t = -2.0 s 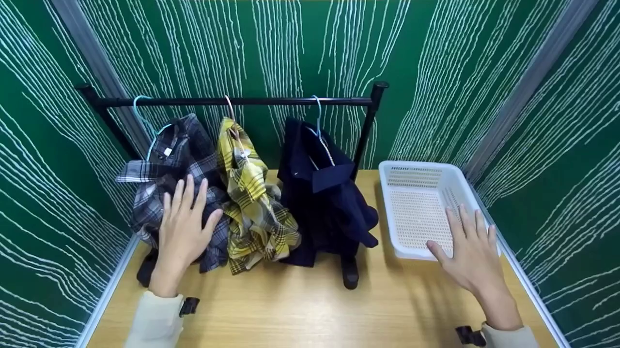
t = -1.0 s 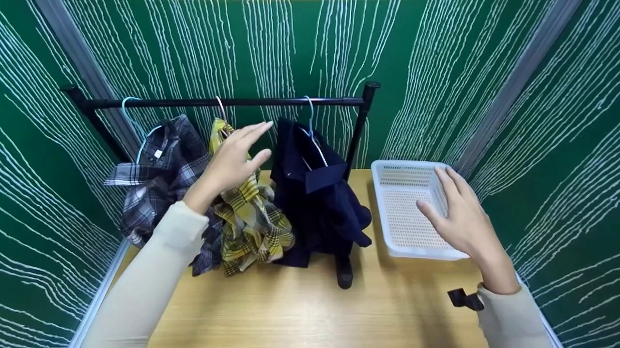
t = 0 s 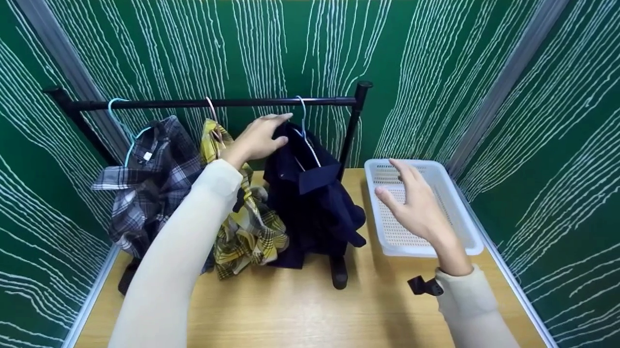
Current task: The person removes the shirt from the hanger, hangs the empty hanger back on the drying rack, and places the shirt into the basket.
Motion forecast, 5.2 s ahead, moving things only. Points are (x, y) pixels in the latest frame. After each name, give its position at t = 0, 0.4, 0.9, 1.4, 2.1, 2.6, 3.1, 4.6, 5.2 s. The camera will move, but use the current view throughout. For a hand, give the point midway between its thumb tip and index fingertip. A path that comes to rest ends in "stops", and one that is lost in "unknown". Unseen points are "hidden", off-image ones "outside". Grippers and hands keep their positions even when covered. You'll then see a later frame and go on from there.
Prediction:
navy blue shirt: (309, 200) (309, 200) (312, 197) (314, 195) (315, 193) (316, 192) (318, 188) (324, 204) (326, 205)
blue wire hanger: (307, 149) (307, 149) (309, 150) (310, 153) (311, 154) (313, 151) (315, 143) (331, 168) (336, 169)
left hand: (302, 124) (294, 124) (300, 132) (299, 138) (301, 139) (300, 134) (303, 123) (317, 153) (320, 155)
right hand: (395, 170) (378, 175) (372, 177) (371, 168) (368, 160) (370, 157) (377, 152) (389, 169) (396, 167)

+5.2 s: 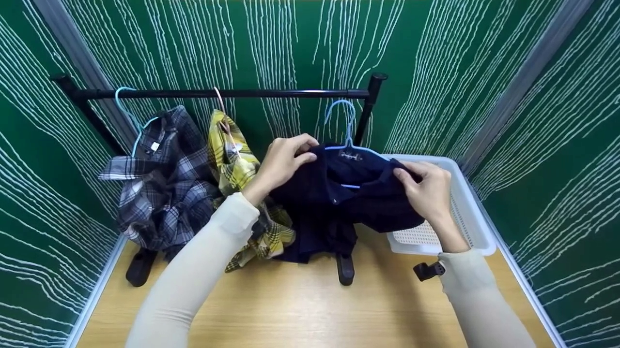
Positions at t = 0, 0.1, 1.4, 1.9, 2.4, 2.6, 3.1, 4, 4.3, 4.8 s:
left hand: (330, 149) (327, 149) (342, 140) (349, 134) (354, 132) (352, 133) (348, 136) stops
right hand: (409, 164) (410, 163) (403, 163) (402, 162) (397, 162) (395, 163) (402, 168) (421, 168) (419, 164) (414, 175)

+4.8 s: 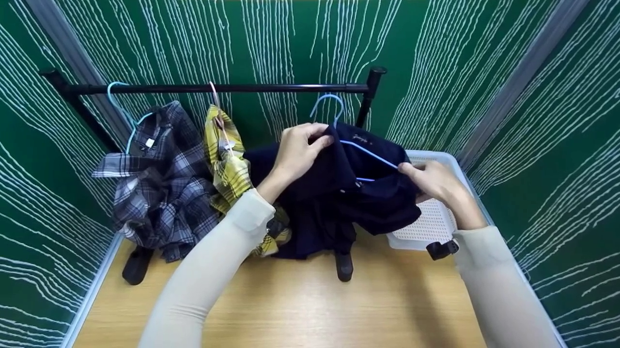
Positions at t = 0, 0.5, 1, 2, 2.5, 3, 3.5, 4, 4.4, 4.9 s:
blue wire hanger: (336, 156) (332, 153) (329, 151) (324, 146) (323, 146) (322, 144) (326, 148) (330, 152) (332, 155) (336, 157)
left hand: (346, 132) (342, 129) (338, 126) (332, 122) (332, 123) (331, 122) (334, 126) (337, 130) (340, 133) (343, 135)
right hand: (413, 170) (423, 168) (423, 163) (427, 162) (425, 168) (403, 169) (414, 167) (406, 150) (387, 152) (387, 154)

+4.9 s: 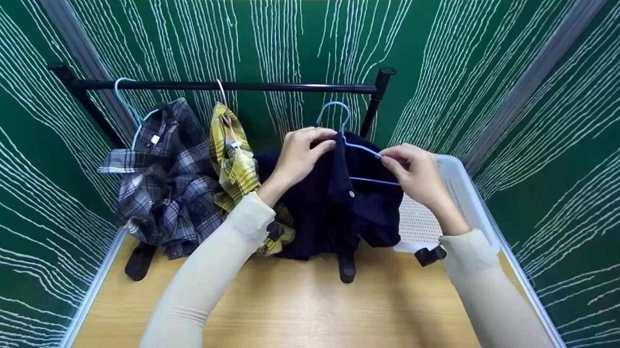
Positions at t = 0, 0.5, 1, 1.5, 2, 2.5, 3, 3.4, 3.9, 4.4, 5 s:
navy blue shirt: (333, 198) (336, 199) (336, 200) (335, 200) (335, 204) (333, 206) (334, 210) (334, 213) stops
blue wire hanger: (342, 158) (357, 160) (382, 158) (400, 156) (407, 156) (411, 156) (417, 155) (413, 154) (410, 153) (402, 151) (395, 151)
left hand: (349, 136) (356, 138) (353, 138) (347, 139) (337, 143) (330, 148) (323, 157) (322, 171) (319, 171) (278, 109) (221, 69)
right hand: (394, 155) (409, 155) (435, 155) (453, 152) (462, 150) (466, 150) (474, 152) (470, 151) (465, 151) (460, 153) (449, 155)

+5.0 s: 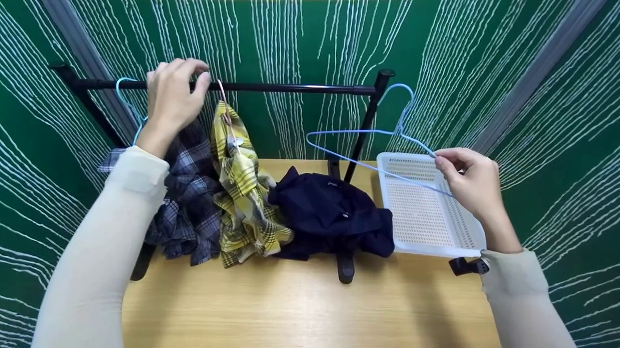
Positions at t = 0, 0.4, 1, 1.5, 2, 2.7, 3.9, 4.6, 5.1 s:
blue wire hanger: (393, 152) (382, 148) (362, 133) (344, 125) (338, 132) (342, 140) (346, 143) (340, 146) (340, 146)
left hand: (222, 69) (216, 80) (215, 84) (214, 85) (215, 85) (214, 85) (214, 85) (216, 78) (250, 99)
right hand: (447, 156) (436, 152) (417, 136) (393, 130) (387, 138) (387, 148) (393, 151) (410, 157) (416, 163)

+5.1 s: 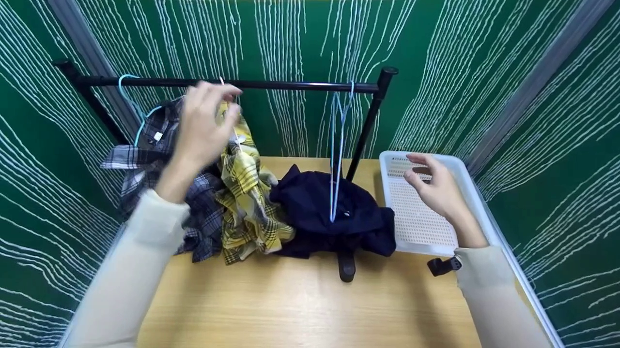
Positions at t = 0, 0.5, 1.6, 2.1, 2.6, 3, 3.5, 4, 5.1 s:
navy blue shirt: (331, 214) (331, 214) (331, 215) (327, 216) (326, 217) (327, 220) (326, 220) (338, 226) (402, 203)
left hand: (252, 96) (314, 149) (318, 183) (326, 211) (330, 214) (331, 218) (325, 207) (338, 205) (395, 184)
right hand: (419, 162) (412, 165) (370, 204) (355, 214) (347, 218) (344, 221) (350, 217) (367, 214) (434, 189)

